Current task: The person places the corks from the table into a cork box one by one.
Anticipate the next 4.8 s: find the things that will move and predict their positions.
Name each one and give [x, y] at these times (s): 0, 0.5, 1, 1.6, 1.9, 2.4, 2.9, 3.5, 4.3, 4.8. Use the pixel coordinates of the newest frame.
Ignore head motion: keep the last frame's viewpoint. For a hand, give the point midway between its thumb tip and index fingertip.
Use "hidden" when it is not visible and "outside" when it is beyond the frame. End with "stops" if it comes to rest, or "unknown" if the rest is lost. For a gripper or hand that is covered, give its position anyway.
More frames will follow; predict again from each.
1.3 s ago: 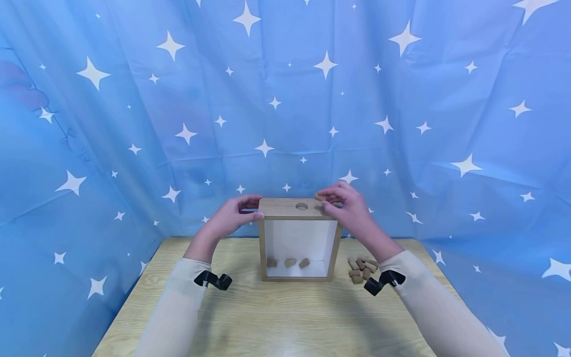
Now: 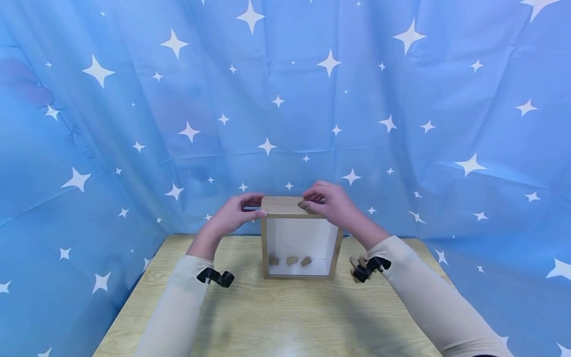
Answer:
brown cork: [360, 278] [360, 278] [360, 278] [360, 278] [360, 278] [360, 278] [360, 278] [359, 278] [362, 269] [362, 252]
right hand: [310, 202] [311, 202] [340, 201] [373, 219] [380, 232] [375, 263] [366, 276] [364, 279] [368, 271] [367, 252]

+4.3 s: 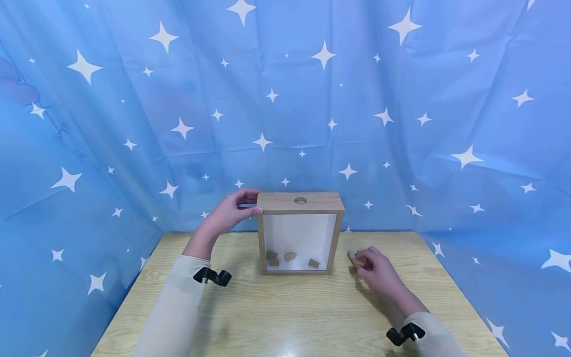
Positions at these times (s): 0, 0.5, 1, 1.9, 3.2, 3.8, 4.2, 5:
brown cork: [359, 264] [359, 247] [364, 213] [333, 193] [305, 193] [302, 200] [311, 255] [311, 255]
right hand: [365, 265] [364, 247] [369, 216] [340, 195] [311, 194] [308, 197] [317, 198] [360, 212]

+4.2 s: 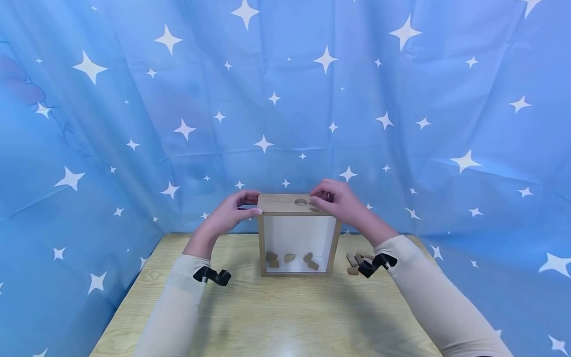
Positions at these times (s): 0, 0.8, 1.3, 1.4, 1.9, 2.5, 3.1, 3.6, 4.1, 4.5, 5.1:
brown cork: [352, 271] [352, 271] [352, 271] [352, 271] [352, 271] [352, 271] [354, 269] [358, 256] [363, 228] [361, 209] [346, 192]
right hand: [318, 199] [360, 214] [362, 241] [360, 247] [360, 267] [361, 273] [362, 271] [367, 259] [370, 230] [371, 210] [355, 192]

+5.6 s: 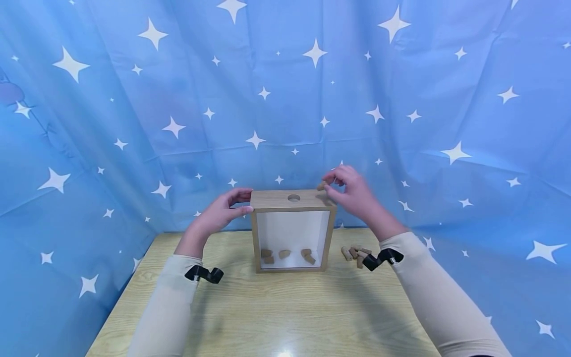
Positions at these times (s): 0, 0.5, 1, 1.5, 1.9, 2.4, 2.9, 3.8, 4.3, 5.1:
brown cork: [322, 185] [311, 190] [300, 194] [294, 197] hidden hidden hidden hidden hidden hidden
right hand: [331, 185] [319, 189] [309, 189] [302, 194] [303, 194] [315, 194] [349, 202] [367, 246] [365, 257] [365, 262]

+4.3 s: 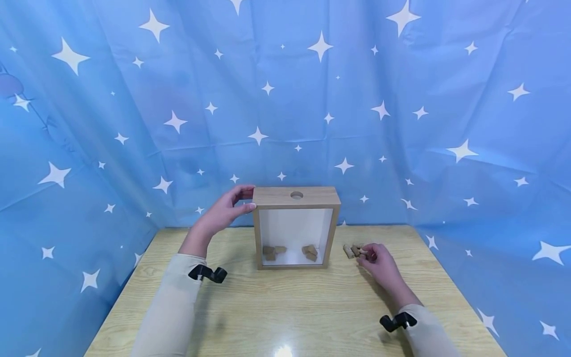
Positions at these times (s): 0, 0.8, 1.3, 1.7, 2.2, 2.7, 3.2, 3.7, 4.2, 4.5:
brown cork: [361, 259] [362, 260] [364, 258] [362, 252] [360, 241] [359, 236] [356, 216] [356, 203] [347, 191] [337, 189]
right hand: [367, 255] [367, 260] [369, 257] [368, 252] [366, 242] [364, 235] [365, 217] [366, 204] [357, 194] [348, 190]

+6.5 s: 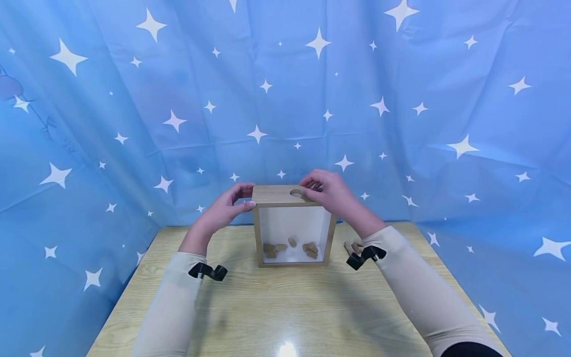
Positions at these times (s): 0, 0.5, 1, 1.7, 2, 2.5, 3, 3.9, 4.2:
brown cork: [292, 222] [286, 253] stops
right hand: [308, 190] [323, 190] [353, 197] [371, 221] [374, 232] [375, 244] [371, 250] [373, 251] [376, 247]

